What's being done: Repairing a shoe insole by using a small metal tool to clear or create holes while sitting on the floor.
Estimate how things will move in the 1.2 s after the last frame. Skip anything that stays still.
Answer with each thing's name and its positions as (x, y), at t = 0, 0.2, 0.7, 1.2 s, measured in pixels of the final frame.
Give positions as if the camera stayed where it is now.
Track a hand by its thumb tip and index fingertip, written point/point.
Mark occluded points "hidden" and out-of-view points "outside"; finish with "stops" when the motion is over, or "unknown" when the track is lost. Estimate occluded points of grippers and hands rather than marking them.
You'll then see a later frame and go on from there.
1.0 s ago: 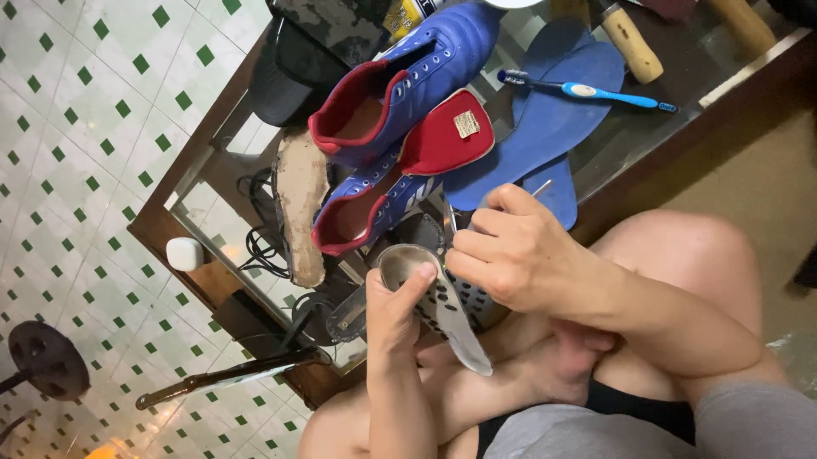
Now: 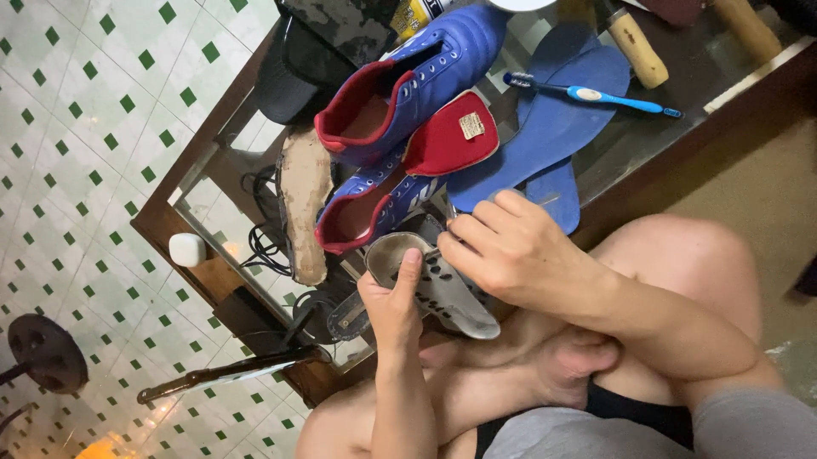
thin metal tool: (492, 227) (493, 224) (490, 226) (494, 204)
left hand: (411, 249)/(412, 255) (418, 248)/(419, 253) (420, 247)/(421, 253) (428, 254)/(428, 261)

